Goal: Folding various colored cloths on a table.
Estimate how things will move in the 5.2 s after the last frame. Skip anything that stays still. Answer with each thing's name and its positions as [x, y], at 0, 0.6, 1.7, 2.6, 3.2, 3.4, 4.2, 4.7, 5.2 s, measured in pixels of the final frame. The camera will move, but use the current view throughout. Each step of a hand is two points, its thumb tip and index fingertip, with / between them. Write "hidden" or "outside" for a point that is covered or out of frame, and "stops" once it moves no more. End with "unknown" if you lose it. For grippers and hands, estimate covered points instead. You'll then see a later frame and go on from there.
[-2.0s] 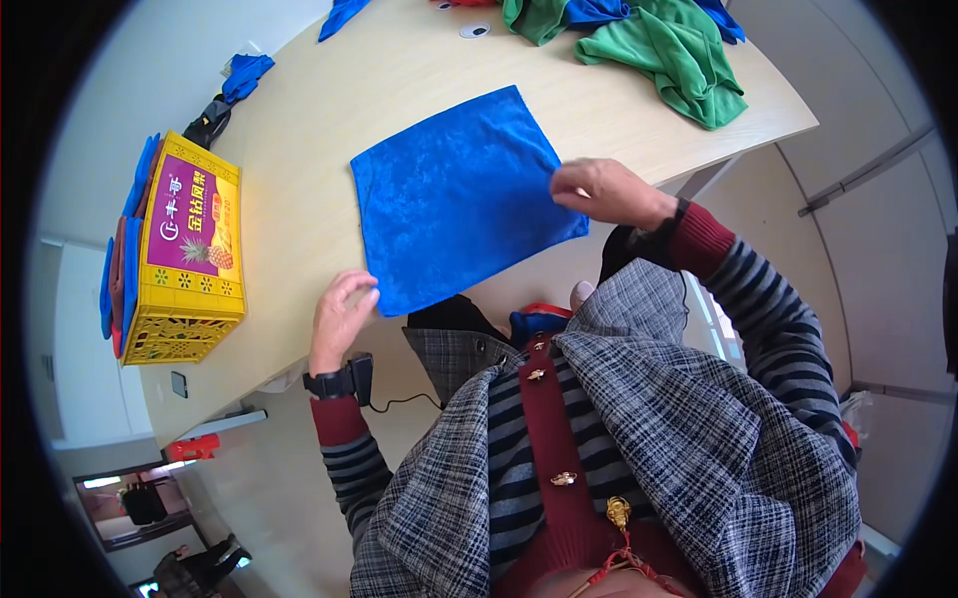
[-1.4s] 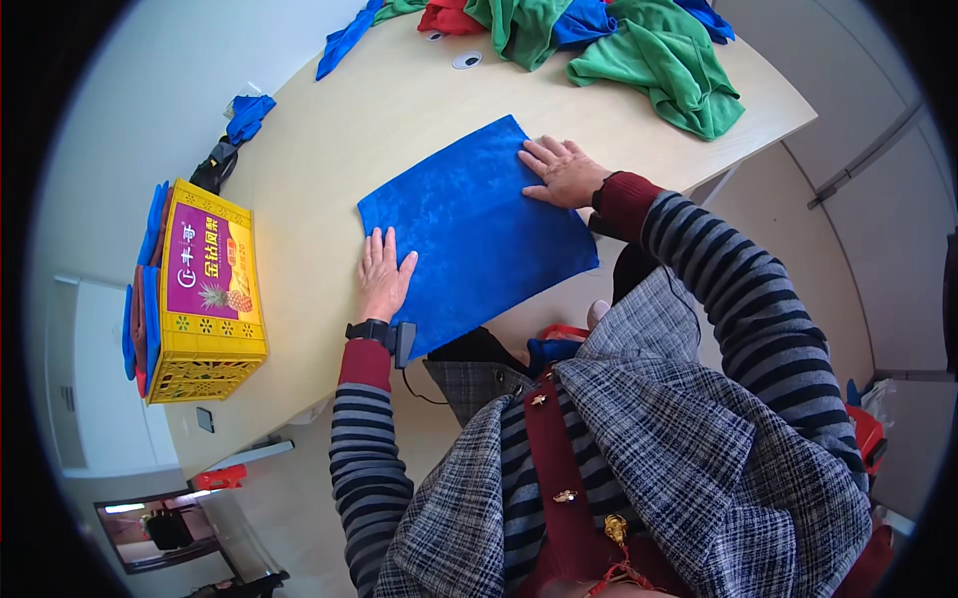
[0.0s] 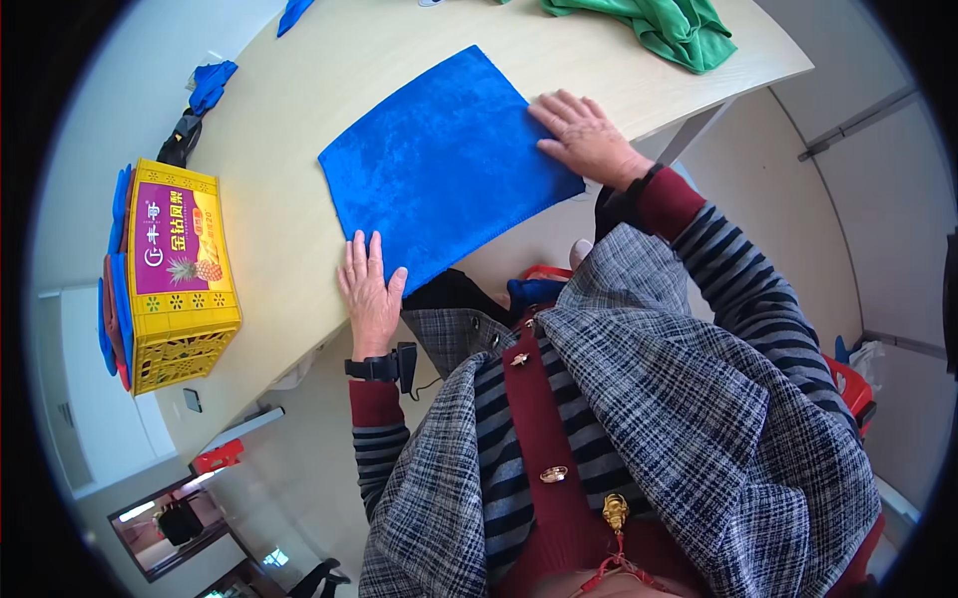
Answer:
blue cloth: [446, 169] [448, 170] [446, 168] [447, 177] [426, 157] [430, 163] [445, 179] stops
left hand: [403, 269]/[374, 236] [395, 294]/[384, 255] [395, 292]/[384, 252] [376, 295]/[378, 273] [333, 240]/[332, 237] [334, 196]/[338, 207] [356, 222]/[352, 239] [396, 207]/[386, 208] [411, 203]/[375, 182]
right hand: [540, 147]/[534, 107] [543, 137]/[555, 131] [544, 122]/[546, 116] [576, 173]/[546, 156] [545, 93]/[537, 93] [509, 86]/[516, 95] [529, 108]/[539, 102] [474, 151]/[466, 129] [480, 147]/[475, 110]

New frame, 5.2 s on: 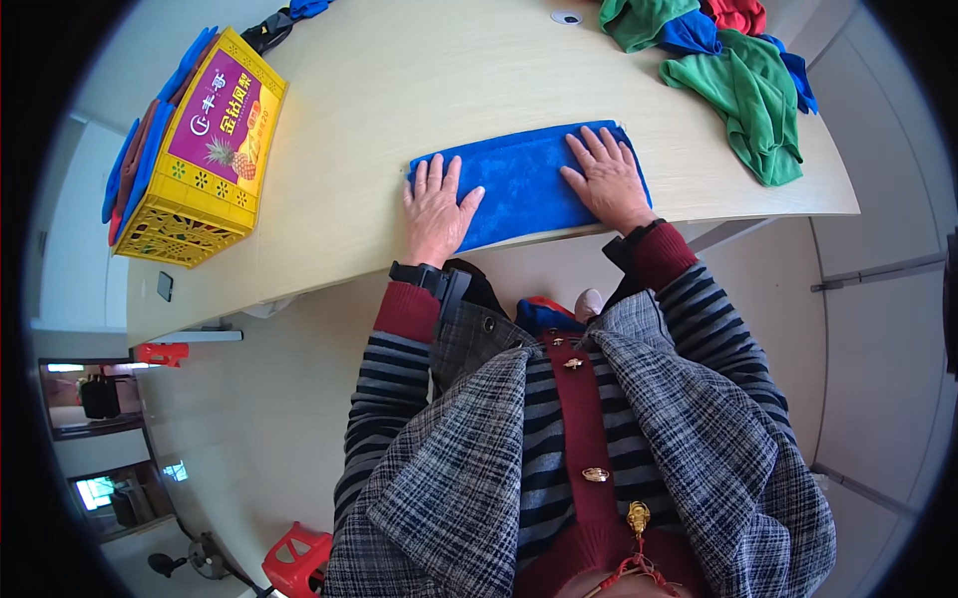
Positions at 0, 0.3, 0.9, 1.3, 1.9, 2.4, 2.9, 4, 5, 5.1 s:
blue cloth: [524, 184] [519, 186] [501, 189] [464, 188] [532, 166] [533, 174] [523, 170] [496, 179] [503, 168] [483, 170]
left hand: [479, 192]/[453, 157] [447, 191]/[415, 174] [417, 192]/[419, 187] [386, 171]/[395, 162] [537, 134]/[530, 137] [533, 137]/[525, 153] [502, 196]/[501, 167] [449, 171]/[430, 146] [510, 223]/[491, 214] [498, 235]/[488, 226]
right hand: [563, 171]/[570, 137] [589, 165]/[601, 133] [504, 193]/[511, 156] [461, 205]/[466, 168] [492, 277]/[484, 236] [499, 279]/[487, 241] [508, 278]/[491, 243] [505, 176]/[510, 142] [512, 172]/[518, 138] [496, 175]/[500, 140]

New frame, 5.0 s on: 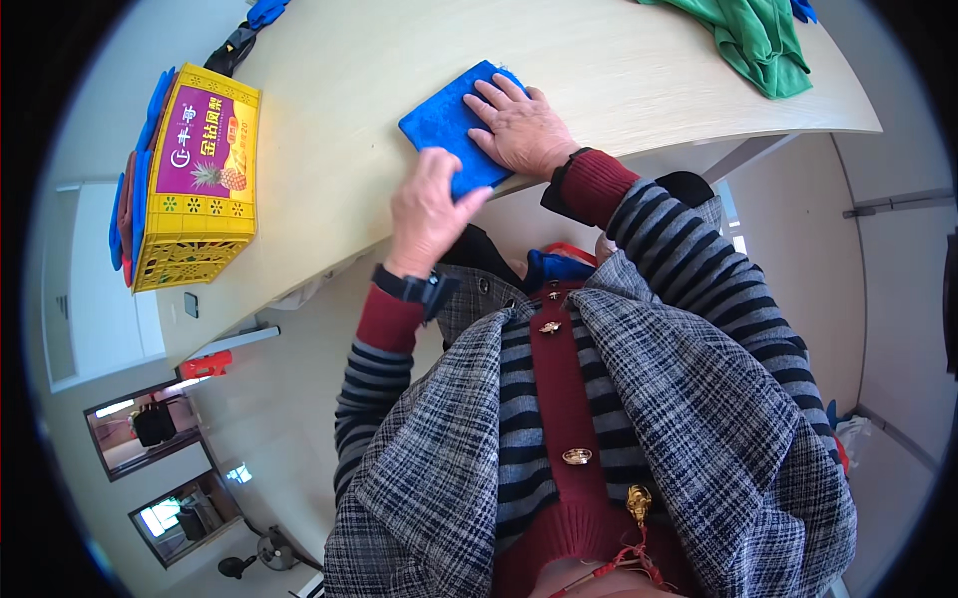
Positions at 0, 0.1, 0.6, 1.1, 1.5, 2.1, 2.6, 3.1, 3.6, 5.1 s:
blue cloth: [464, 127] [439, 136] [451, 126] [447, 122] [452, 123] [449, 136] [457, 139] [459, 135] [473, 132] [458, 145]
left hand: [476, 183]/[452, 178] [465, 198]/[452, 191] [482, 188]/[468, 167] [488, 176]/[467, 149] [482, 181]/[464, 158] [461, 201]/[451, 173] [454, 175]/[442, 145] [472, 183]/[449, 147] [449, 176]/[426, 148] [568, 215]/[579, 209]
right hand: [473, 130]/[473, 93] [457, 137]/[454, 100] [484, 134]/[473, 99] unknown

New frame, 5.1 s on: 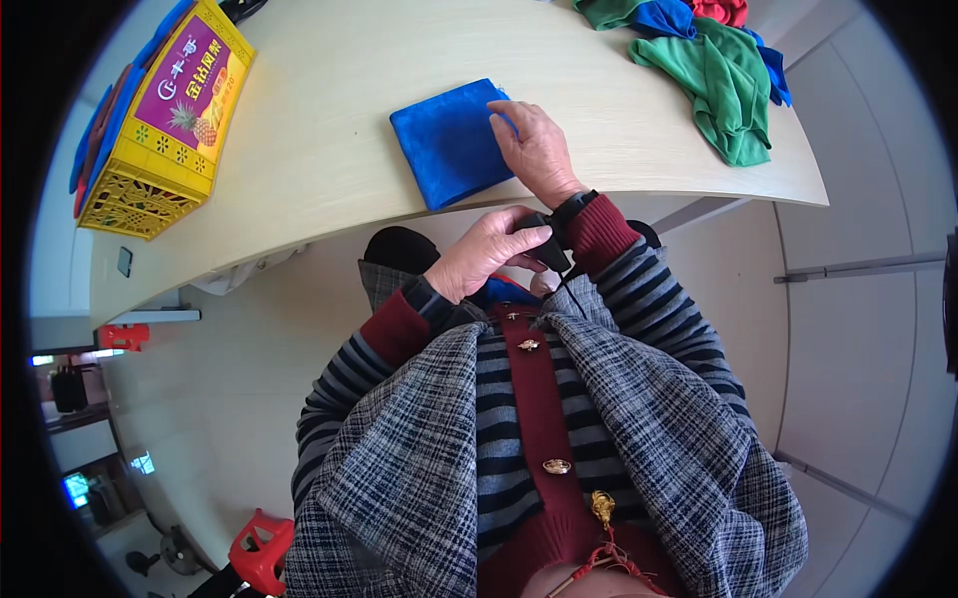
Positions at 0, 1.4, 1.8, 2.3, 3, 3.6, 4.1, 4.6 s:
blue cloth: [457, 144] [449, 147] [451, 159] [451, 160] [427, 162] [385, 162] [279, 158] [265, 149]
left hand: [547, 229]/[553, 228] [450, 162]/[416, 136] [458, 156]/[436, 124] [464, 155]/[443, 121] [495, 188]/[470, 143] [439, 176]/[412, 137] [303, 160]/[285, 137] [282, 153]/[263, 134]
right hand: [494, 118]/[494, 108] [475, 164]/[479, 127] [447, 172]/[456, 128] [452, 174]/[465, 128] [481, 156]/[480, 122] [521, 165]/[522, 131] [532, 168]/[533, 135] [525, 174]/[530, 139]

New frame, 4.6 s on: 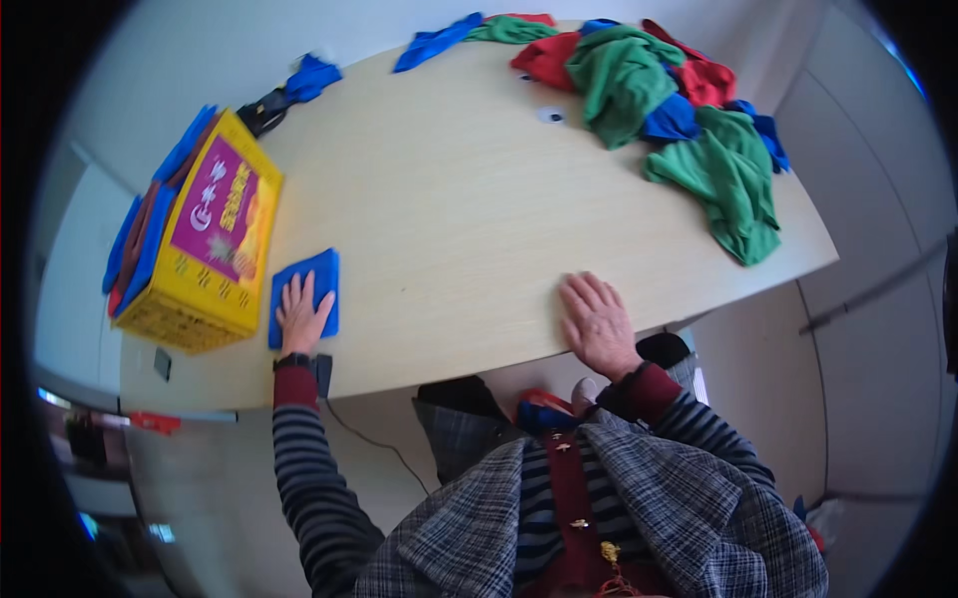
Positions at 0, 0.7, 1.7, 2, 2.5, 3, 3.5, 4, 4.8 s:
green cloth: [615, 85] [615, 85] [613, 101] [545, 272] [542, 317] [535, 278] [586, 281] [587, 335] [485, 314]
left hand: [323, 300]/[299, 277] [469, 354]/[457, 317] [475, 351]/[459, 314] [471, 340]/[459, 313] [507, 285]/[526, 263] [445, 203]/[443, 201] [487, 217]/[511, 201] [526, 362]/[521, 347] [317, 264]/[305, 235]
right hand: [564, 323]/[564, 287] [639, 174]/[634, 172] [578, 154]/[572, 139] [521, 359]/[522, 356] [525, 420]/[519, 412] [625, 304]/[616, 304] [618, 279]/[610, 265] [590, 384]/[582, 372] [648, 260]/[644, 251]

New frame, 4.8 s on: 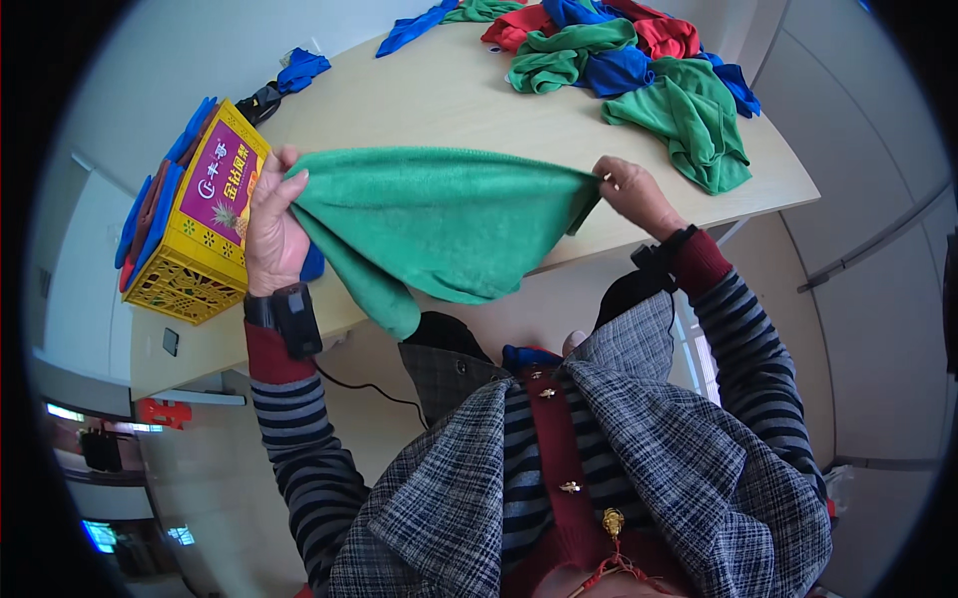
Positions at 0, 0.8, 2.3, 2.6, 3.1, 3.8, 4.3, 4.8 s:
green cloth: [442, 221] [480, 186] [476, 224] [479, 224] [481, 221] [478, 221] [477, 222] [478, 229]
left hand: [302, 172]/[295, 155] [332, 272]/[330, 264] [381, 224]/[378, 223] [468, 214]/[462, 212] [470, 223]/[468, 224] [469, 228]/[465, 227] [467, 229]/[462, 227] [498, 313]/[489, 306]
right hand: [603, 184]/[599, 177] [677, 189]/[676, 186] [562, 190]/[560, 181] [491, 227]/[482, 218] [486, 230]/[461, 211] [483, 234]/[457, 212] [477, 232]/[465, 220] [487, 163]/[482, 155]

